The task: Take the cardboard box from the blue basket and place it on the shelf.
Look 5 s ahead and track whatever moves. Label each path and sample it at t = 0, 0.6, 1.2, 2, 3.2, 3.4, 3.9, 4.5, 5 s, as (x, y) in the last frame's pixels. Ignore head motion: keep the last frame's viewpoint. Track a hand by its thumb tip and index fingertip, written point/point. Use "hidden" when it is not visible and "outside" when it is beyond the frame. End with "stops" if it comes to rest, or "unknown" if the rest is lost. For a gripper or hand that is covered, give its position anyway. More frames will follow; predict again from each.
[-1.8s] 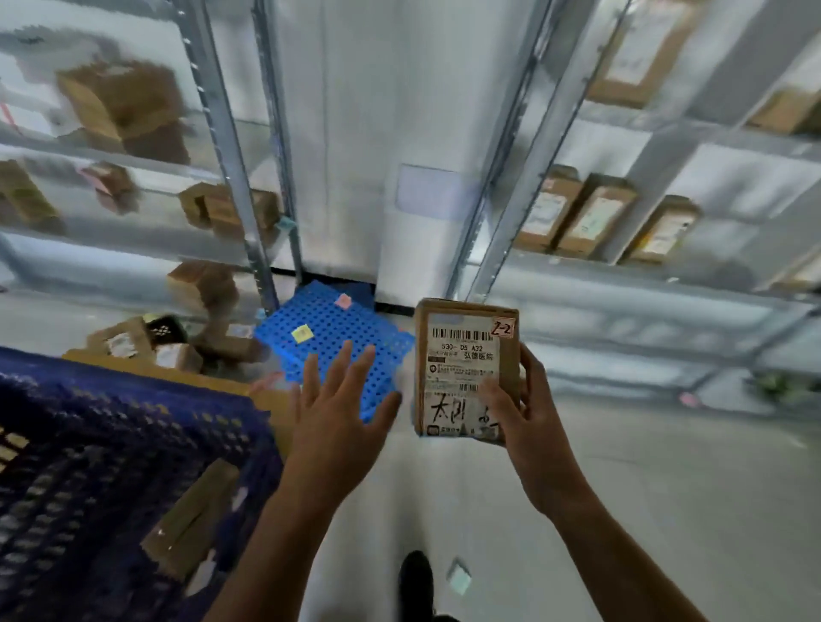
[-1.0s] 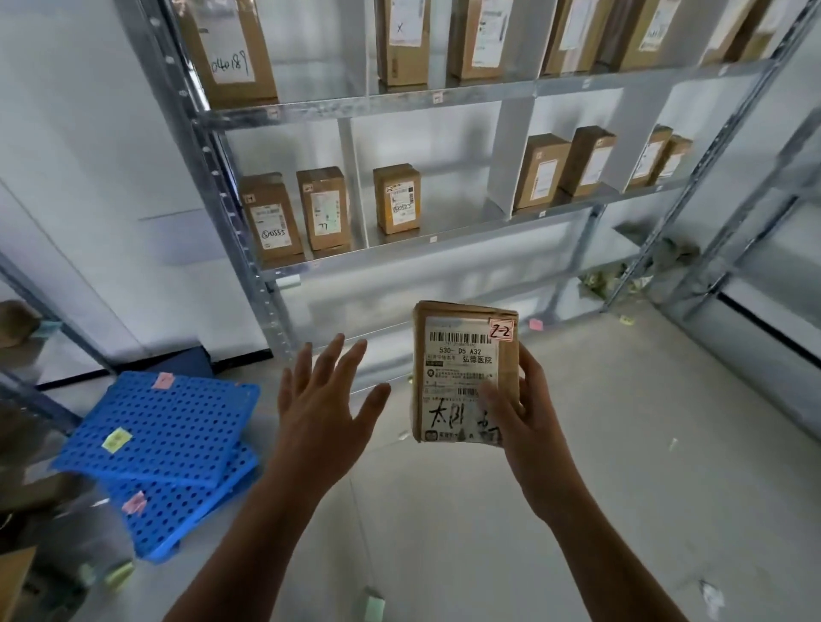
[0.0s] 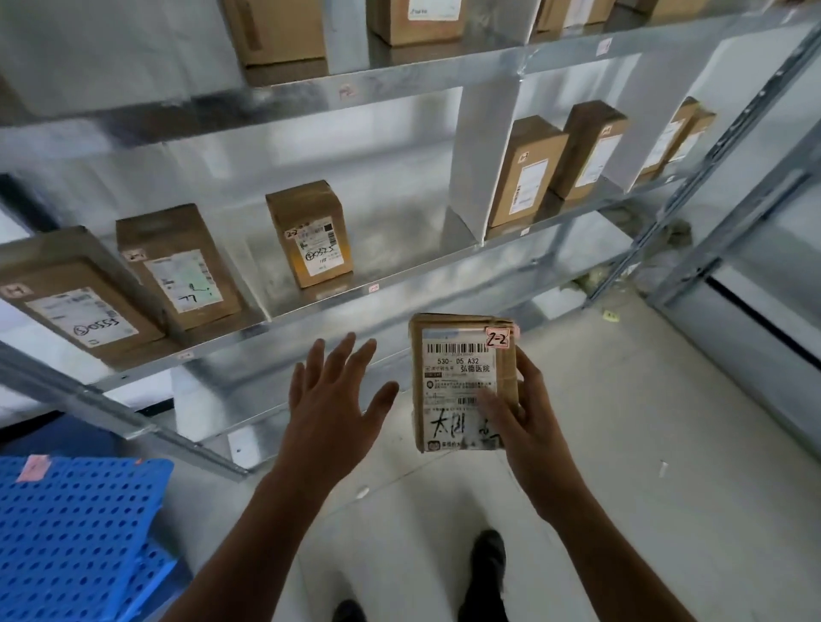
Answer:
small cardboard box with 2-2 sticker: (464, 382) (471, 268) (413, 228) (404, 206) (408, 211) (405, 212) stops
left hand: (392, 387)/(369, 338) (449, 269)/(417, 250) (396, 197)/(391, 218) (358, 191)/(347, 186) (406, 198)/(396, 188) (400, 201)/(389, 190) (339, 201)/(319, 188) (348, 196)/(322, 186) (294, 332)/(235, 333)
right hand: (482, 392)/(500, 345) (499, 257)/(494, 231) (428, 214)/(427, 201) (405, 181)/(400, 167) (418, 190)/(414, 184) (419, 199)/(414, 186) (397, 199)/(389, 183) (392, 202)/(384, 182) (318, 306)/(285, 291)

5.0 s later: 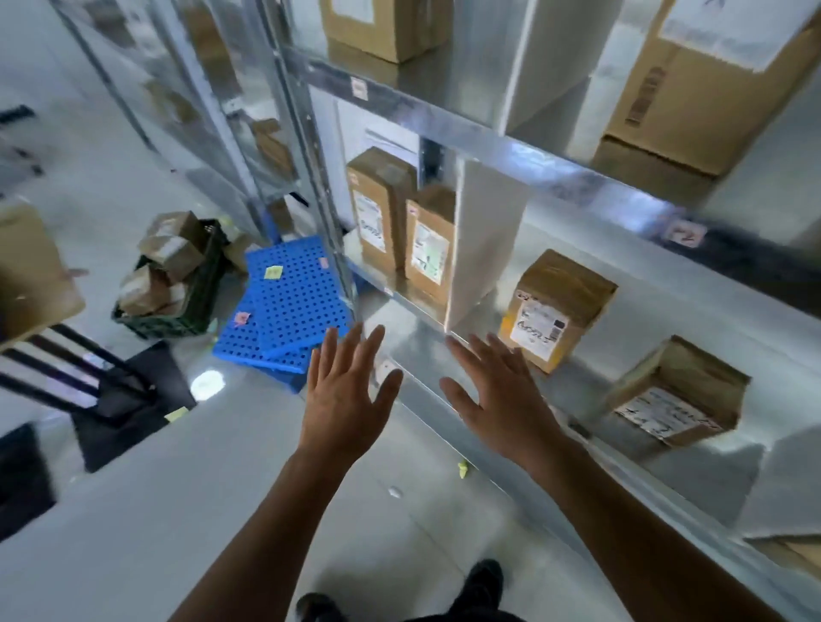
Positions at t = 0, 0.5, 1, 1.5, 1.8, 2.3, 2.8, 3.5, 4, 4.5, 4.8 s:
left hand: (399, 368)/(379, 322) outside outside outside outside outside outside outside outside outside outside
right hand: (444, 373)/(449, 333) (20, 412)/(14, 360) outside outside outside outside outside outside outside outside outside

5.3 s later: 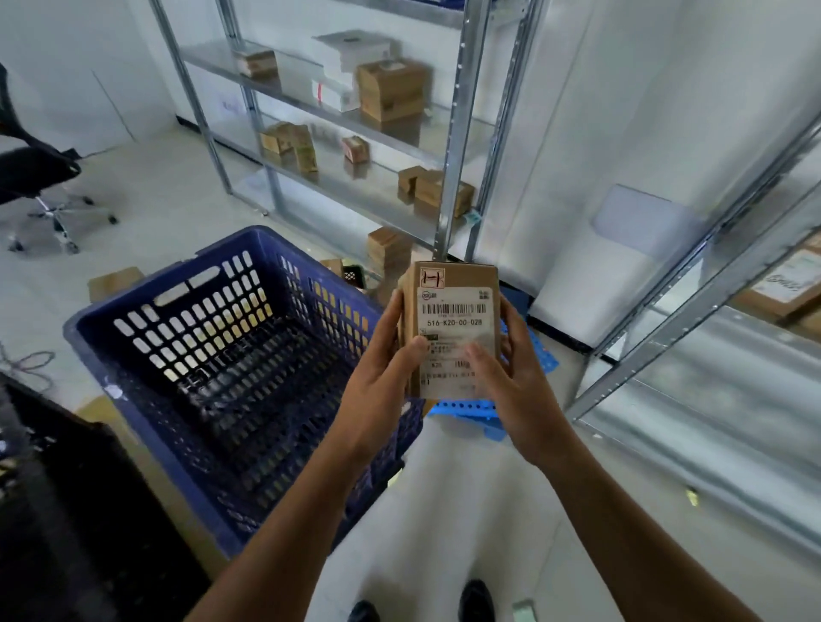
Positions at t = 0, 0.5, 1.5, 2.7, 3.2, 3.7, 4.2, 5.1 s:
small cardboard box with 1-1 sticker: (452, 331) (678, 384) outside outside outside outside outside outside
left hand: (419, 344)/(401, 290) (598, 375)/(583, 321) outside outside outside outside outside outside
right hand: (467, 345)/(485, 295) (706, 412)/(757, 358) outside outside outside outside outside outside

